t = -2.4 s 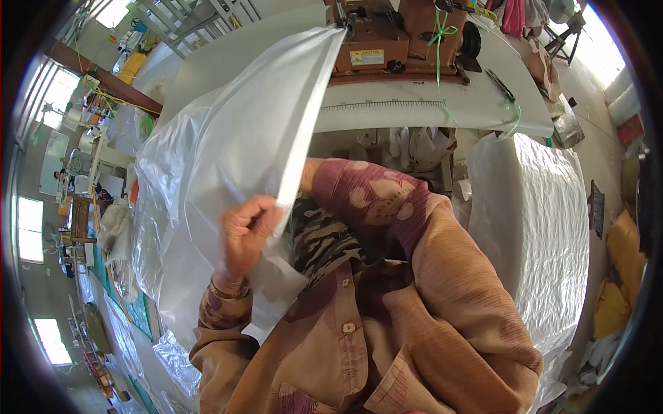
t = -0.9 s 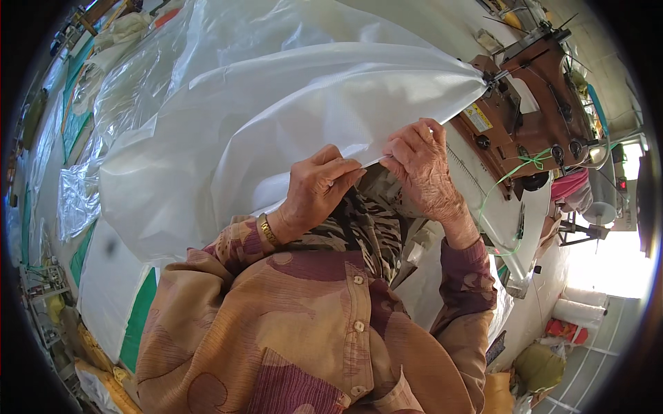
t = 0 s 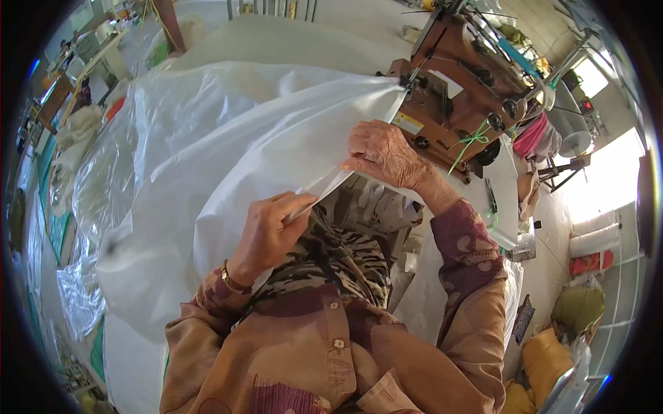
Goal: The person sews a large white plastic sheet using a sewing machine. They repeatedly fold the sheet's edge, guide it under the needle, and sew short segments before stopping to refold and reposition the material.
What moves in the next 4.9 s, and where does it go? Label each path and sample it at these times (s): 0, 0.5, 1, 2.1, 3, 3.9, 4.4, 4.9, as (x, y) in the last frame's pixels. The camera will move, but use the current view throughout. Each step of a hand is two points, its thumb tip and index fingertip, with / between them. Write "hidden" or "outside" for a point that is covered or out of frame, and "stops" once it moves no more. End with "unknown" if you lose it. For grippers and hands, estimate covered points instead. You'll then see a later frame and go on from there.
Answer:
large white plastic sheet: (249, 171) (240, 156) (239, 152) (276, 138) (303, 122) (302, 148) (248, 182) (250, 187)
left hand: (308, 214)/(315, 199) (297, 198)/(301, 189) (288, 190)/(294, 179) (330, 238)/(343, 227) (371, 143)/(375, 140) (367, 146)/(369, 113) (260, 250)/(252, 232) (246, 239)/(243, 238)
right hand: (344, 171)/(362, 154) (361, 139)/(376, 128) (373, 120)/(392, 109) (393, 121)/(396, 106) (390, 120)/(396, 101) (414, 206)/(415, 197) (318, 219)/(310, 220) (398, 243)/(402, 245)

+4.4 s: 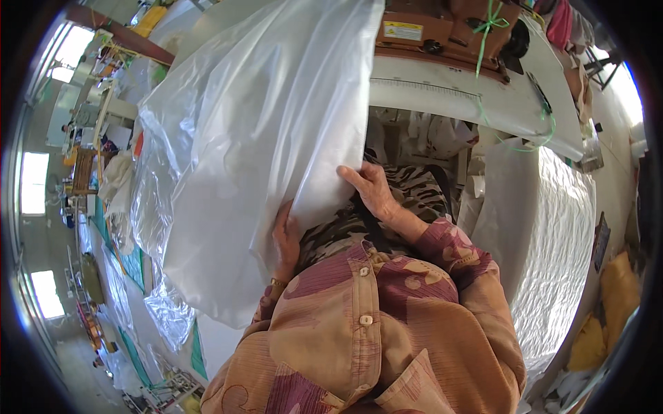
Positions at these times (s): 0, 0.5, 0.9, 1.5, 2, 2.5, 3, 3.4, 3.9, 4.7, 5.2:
large white plastic sheet: (264, 155) (271, 159) (276, 154) (278, 154) (284, 158) (280, 167) (283, 166) (286, 161) (280, 155) (265, 170) (268, 163)
left hand: (302, 216)/(290, 200) (290, 209)/(288, 209) (269, 257)/(273, 245) (313, 195)/(303, 187) (323, 201)/(328, 196) (350, 209)/(346, 201) (337, 204)/(331, 191) (322, 207)/(325, 203) (322, 190)/(322, 191) (330, 204)/(329, 201) (328, 200)/(328, 201)
right hand: (343, 167)/(340, 170) (444, 171)/(450, 172) (330, 212)/(326, 201) (393, 163)/(395, 155) (383, 213)/(381, 211) (364, 221)/(356, 213) (353, 231)/(363, 230) (322, 236)/(330, 226) (399, 186)/(407, 169) (354, 261)/(364, 257) (336, 256)/(345, 253)

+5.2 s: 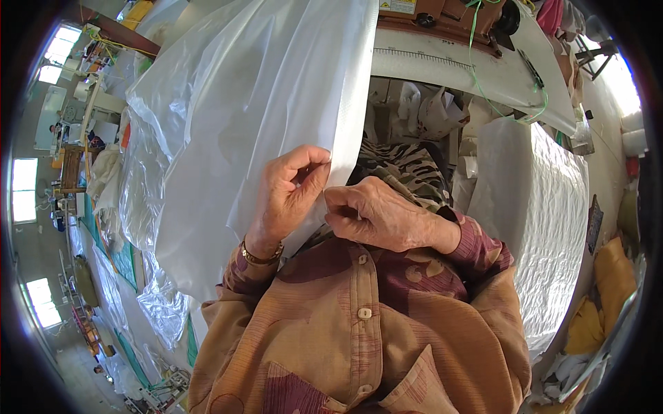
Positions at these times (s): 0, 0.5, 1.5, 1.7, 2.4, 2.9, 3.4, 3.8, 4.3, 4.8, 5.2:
large white plastic sheet: (264, 124) (261, 119) (253, 135) (243, 150) (240, 162) (239, 154) (255, 104) (262, 70) (257, 46) (256, 90) (254, 88)
left hand: (327, 162)/(328, 163) (300, 161)/(295, 165) (325, 154)/(327, 154) (328, 152)/(325, 139) (320, 144)/(316, 125) (323, 137)/(326, 125) (349, 145)/(357, 134) (360, 88)/(358, 87) (378, 12)/(375, 11) (345, 116)/(326, 93) (256, 178)/(266, 171)
right hand: (338, 223)/(346, 220) (323, 180)/(327, 158) (349, 101)/(344, 95) (342, 115)/(330, 107) (339, 114)/(336, 107) (348, 72)/(350, 59) (363, 36)/(362, 18) (365, 36)/(366, 22) (387, 19)/outside (391, 21)/(393, 5) (392, 22)/(378, 17)

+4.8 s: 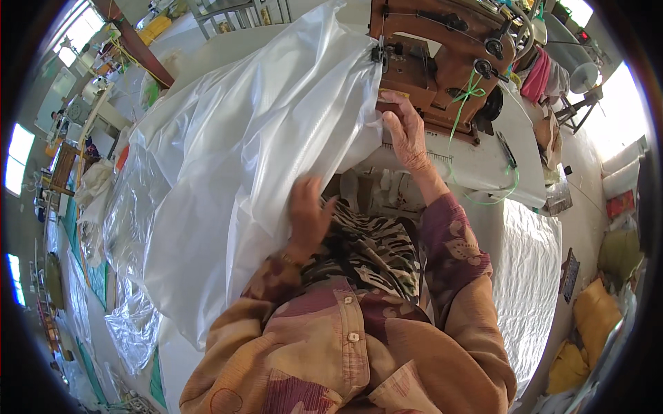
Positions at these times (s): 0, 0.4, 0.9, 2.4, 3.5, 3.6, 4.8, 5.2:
large white plastic sheet: (254, 166) (253, 165) (258, 161) (239, 167) (291, 115) stops
left hand: (329, 198)/(315, 175) (247, 246)/(255, 240) (306, 229)/(302, 208) (301, 142)/(291, 132) (284, 34)/(290, 38) (283, 36)/(289, 40) (276, 40)/(280, 40) (275, 38)/(277, 40)
right hand: (380, 115)/(384, 97) (380, 116)/(369, 107) (392, 161)/(403, 168) (386, 174)/(387, 178) (386, 152)/(395, 157) stops

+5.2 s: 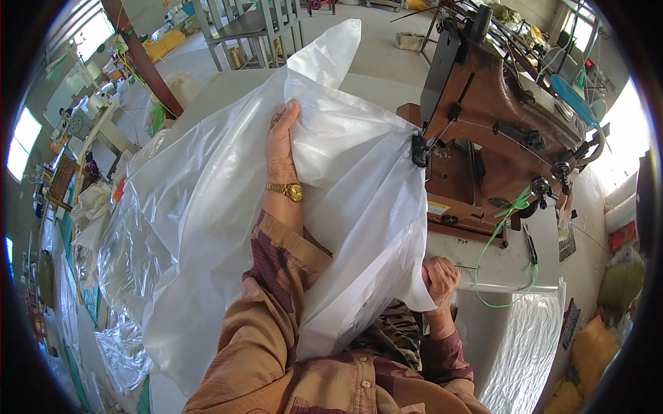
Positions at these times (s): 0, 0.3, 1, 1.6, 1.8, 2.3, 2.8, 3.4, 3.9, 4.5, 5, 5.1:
large white plastic sheet: (311, 207) (309, 209) (306, 208) (272, 222) (274, 231) (259, 242) (259, 228) (253, 207) (248, 212) (237, 248) stops
black thread snips on a green string: (530, 244) (530, 244) (530, 244) (530, 244) (530, 244) (530, 244) (530, 244) (530, 244) (530, 244) (523, 232) (490, 269) (451, 238)
left hand: (293, 102)/(295, 101) (292, 101)/(296, 102) (295, 96)/(294, 100) (349, 120)/(343, 110) (425, 196)/(417, 180) (421, 193)/(415, 171) (379, 167)/(391, 156) (379, 137)/(393, 130) (345, 148)/(349, 136) (354, 167)/(363, 150) (364, 167)/(368, 152) (362, 166)/(366, 151)
right hand: (410, 262)/(421, 267) (412, 262)/(421, 267) (415, 263)/(423, 268) (408, 256)/(419, 265) (405, 255)/(418, 264) (406, 250)/(418, 257) (408, 254)/(416, 259) (409, 255)/(416, 259) (418, 273)/(425, 274) (527, 243)/(532, 233) (485, 268)/(494, 248) (448, 243)/(459, 220)

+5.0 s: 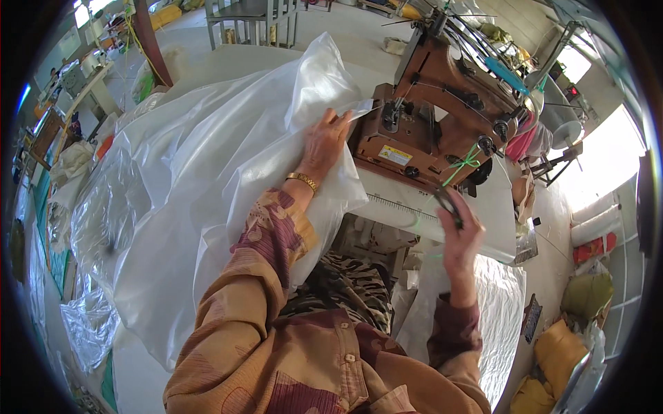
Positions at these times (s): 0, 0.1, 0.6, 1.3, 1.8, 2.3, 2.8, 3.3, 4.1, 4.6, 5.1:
large white plastic sheet: (228, 186) (230, 184) (224, 195) (228, 182) (262, 180) (286, 198) (315, 206) (313, 213) (312, 213) (325, 213) (319, 206)
black thread snips on a green string: (449, 207) (414, 171) (386, 110) (480, 209) stops
left hand: (347, 125)/(352, 113) (346, 124)/(350, 112) (351, 126)/(357, 114) (335, 143)/(344, 129) (316, 239)/(338, 220) (338, 298)/(351, 281) (386, 114)/(383, 98) (373, 117)/(381, 96) (369, 110)/(363, 110) (369, 103)/(369, 102) (367, 94)/(365, 96)
right hand: (444, 206)/(451, 190) (412, 175)/(421, 159) (384, 119)/(390, 122) (477, 212)/(485, 206) (407, 185)/(410, 162) (398, 194)/(392, 172) (392, 204)/(381, 184) (391, 204)/(383, 179) (399, 209)/(394, 189) (400, 215)/(409, 188) (398, 200)/(404, 176)

